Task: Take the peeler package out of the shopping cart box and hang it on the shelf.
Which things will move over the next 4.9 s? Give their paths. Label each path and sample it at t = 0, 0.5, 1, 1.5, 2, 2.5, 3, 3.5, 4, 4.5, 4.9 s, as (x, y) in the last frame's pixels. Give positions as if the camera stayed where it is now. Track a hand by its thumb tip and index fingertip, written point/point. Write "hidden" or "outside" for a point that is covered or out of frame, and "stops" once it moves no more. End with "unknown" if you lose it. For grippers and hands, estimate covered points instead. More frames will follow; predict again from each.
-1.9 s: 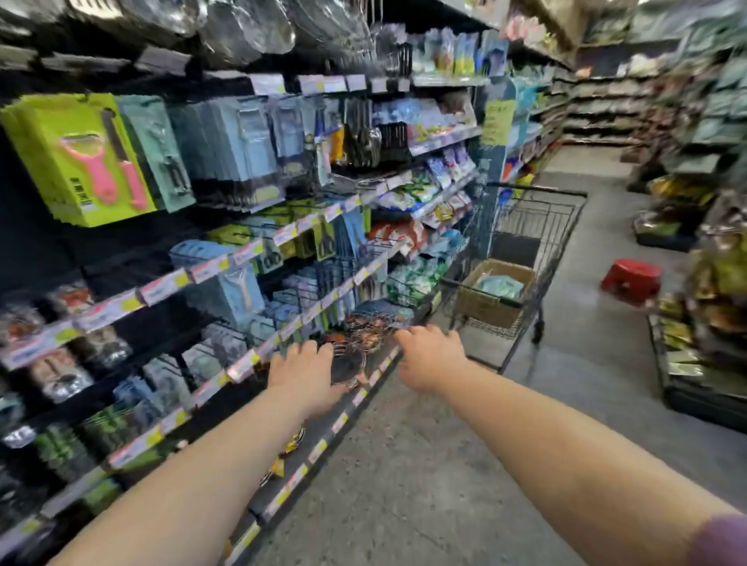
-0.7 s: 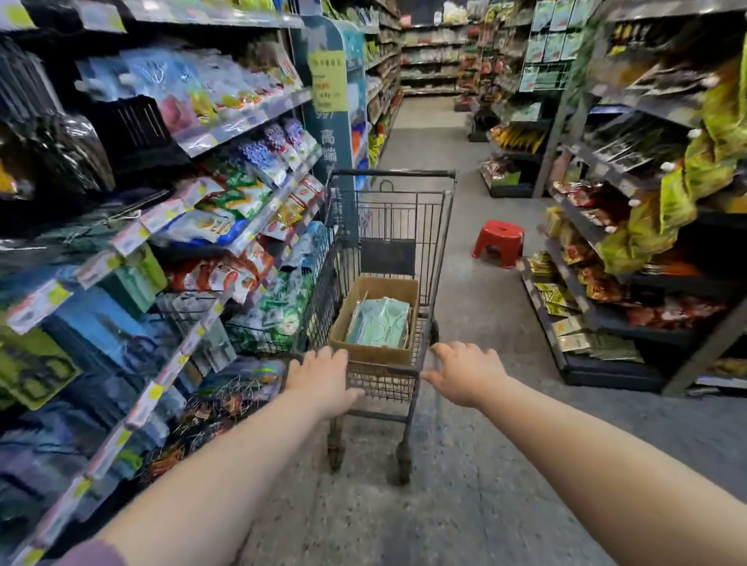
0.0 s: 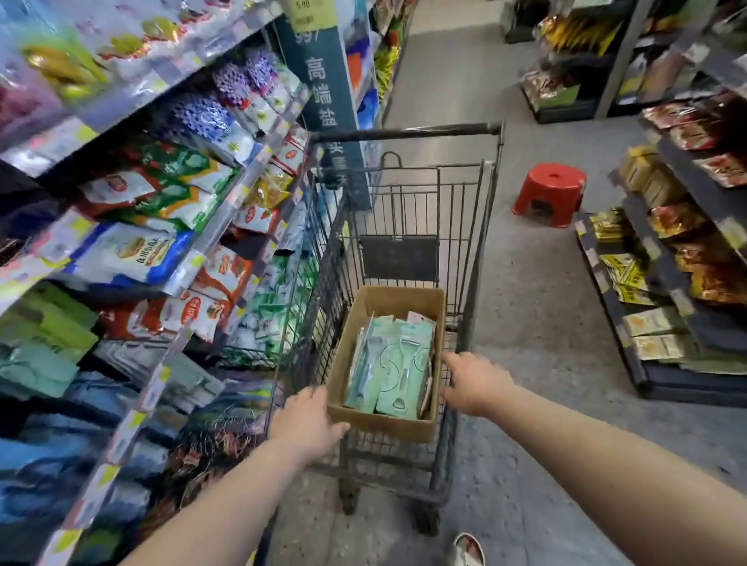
green package with blue peeler: (376, 364) (376, 364) (376, 364) (375, 363) (370, 359) (356, 337) (314, 333) outside hidden hidden hidden
green package with pale green peeler: (407, 369) (407, 369) (407, 369) (402, 368) (406, 369) (404, 335) (381, 299) (110, 551) hidden hidden hidden
left hand: (349, 418)/(325, 385) (354, 356)/(333, 344) (353, 354)/(347, 354) (366, 364)/(350, 351) (376, 370)/(357, 356) (353, 336)/(340, 325) (306, 339)/(295, 332) outside unknown
right hand: (437, 382)/(439, 360) (406, 359)/(413, 342) (398, 370)/(411, 359) (394, 363)/(412, 354) (410, 360)/(417, 357) (412, 318)/(424, 315) (387, 266)/(385, 265) (76, 505)/(77, 467) unknown

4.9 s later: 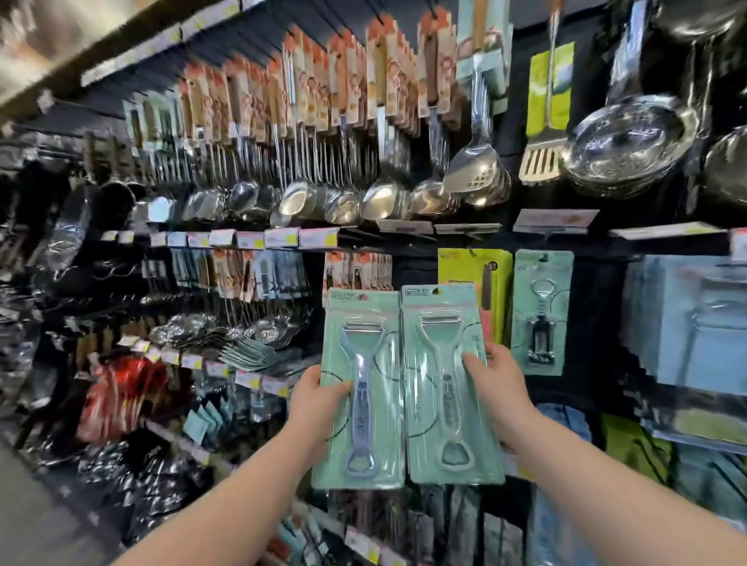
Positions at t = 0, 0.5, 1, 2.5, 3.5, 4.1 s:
green package with blue peeler: (361, 387) (342, 339) (339, 328) (411, 309) (408, 299) hidden
green package with pale green peeler: (448, 383) (412, 316) (417, 314) hidden hidden hidden
left hand: (354, 386)/(348, 373) (335, 340)/(334, 333) (338, 329)/(337, 322) (405, 307)/(401, 302) (520, 467)/(530, 427) unknown
right hand: (465, 349)/(469, 341) (425, 294)/(435, 288) (427, 297)/(448, 291) (429, 296)/(442, 291) (558, 487)/(613, 477) unknown

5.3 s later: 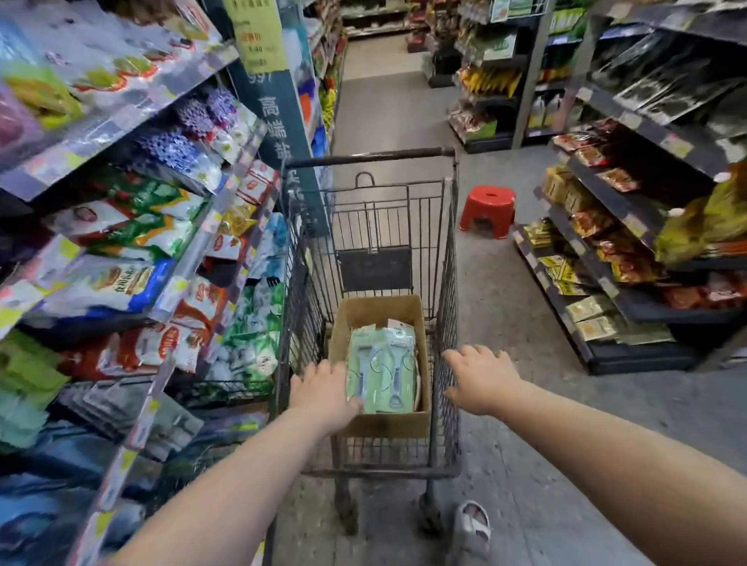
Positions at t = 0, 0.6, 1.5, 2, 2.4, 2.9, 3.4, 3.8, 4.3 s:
green package with blue peeler: (368, 372) (368, 372) (365, 379) (367, 371) (356, 352) (340, 303) (304, 320) outside hidden
green package with blue peeler: (399, 371) (399, 371) (399, 371) (395, 372) (395, 350) (392, 291) (358, 280) (172, 455) hidden
left hand: (364, 396)/(342, 357) (369, 363)/(353, 348) (369, 376)/(350, 371) (372, 381)/(350, 371) (362, 358)/(345, 354) (351, 302)/(312, 302) (320, 314)/(262, 331) outside unknown
right hand: (440, 385)/(443, 350) (416, 345)/(416, 332) (393, 370)/(406, 362) (385, 371)/(405, 361) (398, 342)/(400, 341) (398, 279)/(401, 282) (360, 259)/(359, 255) (168, 421)/(168, 408) unknown

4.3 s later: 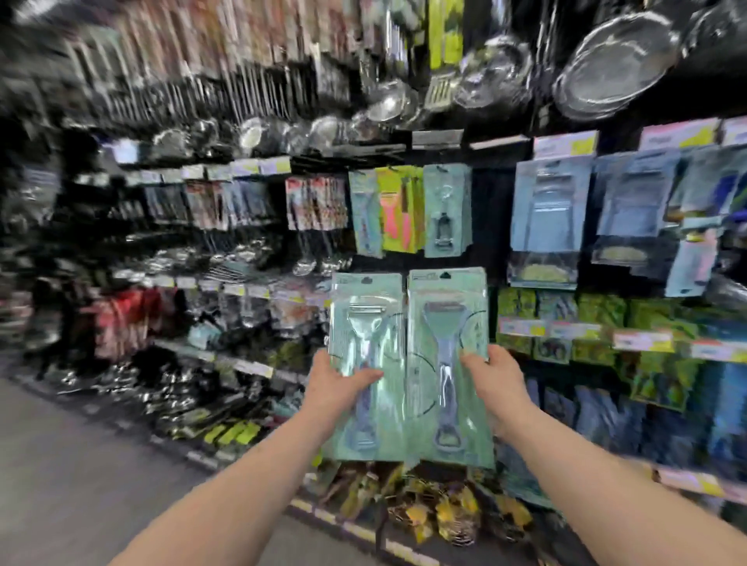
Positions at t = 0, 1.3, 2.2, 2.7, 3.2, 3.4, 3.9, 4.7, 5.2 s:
green package with blue peeler: (365, 366) (311, 231) (339, 215) (351, 218) (360, 216) (357, 209) (357, 209) hidden hidden
green package with blue peeler: (449, 366) (357, 220) hidden hidden hidden hidden hidden hidden hidden
left hand: (378, 370)/(341, 356) (320, 232)/(292, 223) (348, 223)/(333, 213) (358, 221)/(344, 210) (367, 223)/(349, 207) (364, 231)/(348, 204) (452, 321)/(471, 294) outside outside
right hand: (464, 349)/(466, 349) (359, 209)/(366, 208) (350, 212)/(351, 216) (364, 213)/(366, 218) (372, 216)/(381, 221) (371, 227)/(382, 224) (468, 330)/(496, 315) outside unknown

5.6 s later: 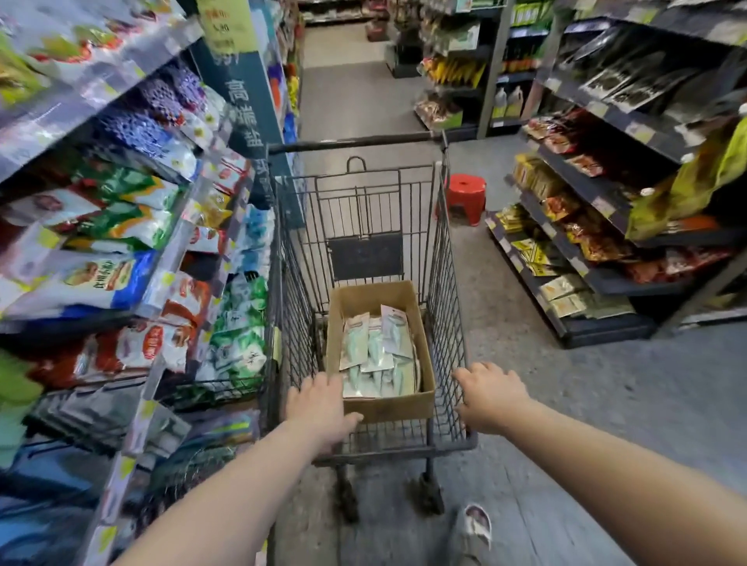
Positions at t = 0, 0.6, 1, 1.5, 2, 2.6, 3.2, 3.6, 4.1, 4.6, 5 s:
white package with mint peeler: (417, 373) (417, 373) (417, 373) (404, 371) (356, 370) (353, 358) (341, 308) (312, 304) hidden hidden hidden
white package with mint peeler: (396, 331) (396, 331) (396, 331) (396, 331) (390, 331) (394, 331) (384, 286) (356, 254) outside hidden hidden
left hand: (363, 409)/(338, 371) (392, 352)/(369, 340) (412, 354)/(393, 353) (399, 367)/(402, 371) (347, 370)/(349, 369) (350, 351)/(349, 355) (344, 305)/(338, 309) (317, 302)/(307, 311) unknown
right hand: (454, 399)/(454, 376) (433, 327)/(429, 317) (412, 332)/(408, 320) (416, 336)/(413, 328) (390, 335)/(395, 331) (382, 334)/(404, 325) (379, 294)/(397, 269) (373, 270)/(372, 228) outside unknown

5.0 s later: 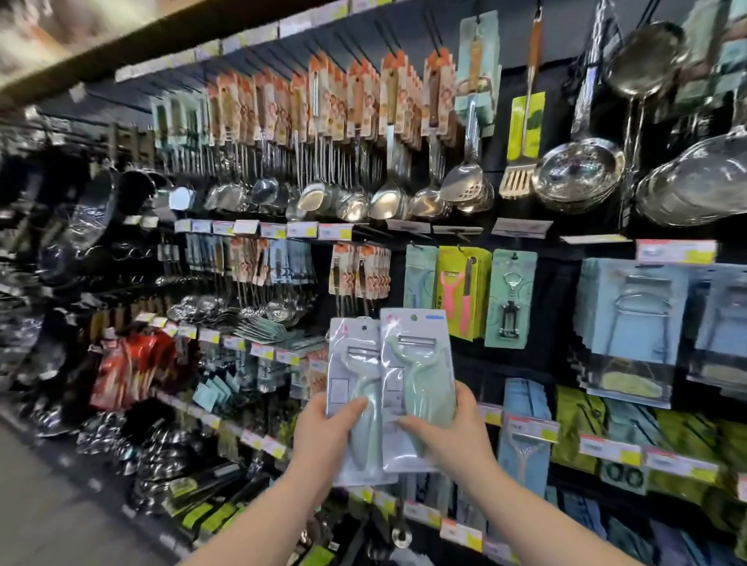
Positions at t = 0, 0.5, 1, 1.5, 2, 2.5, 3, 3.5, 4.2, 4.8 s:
white package with mint peeler: (357, 400) (355, 319) (337, 307) (328, 298) (345, 296) (375, 284) (377, 280) (379, 286) (388, 277) (388, 277)
white package with mint peeler: (417, 389) (395, 303) (371, 280) (364, 274) (376, 275) hidden hidden hidden hidden hidden
left hand: (367, 397)/(347, 393) (364, 314)/(348, 320) (339, 303)/(329, 310) (323, 292)/(319, 298) (335, 292)/(329, 294) (360, 280)/(352, 286) (362, 277)/(360, 274) (361, 277)/(361, 275) (371, 285)/(362, 270) (499, 394)/(512, 363)
right hand: (396, 417)/(435, 378) (380, 319)/(410, 298) (361, 294)/(385, 277) (351, 288)/(381, 273) (365, 288)/(395, 278) (370, 283)/(380, 274) (373, 280)/(383, 269) (373, 281)/(385, 272) (386, 292)/(399, 279) (531, 414)/(556, 393)

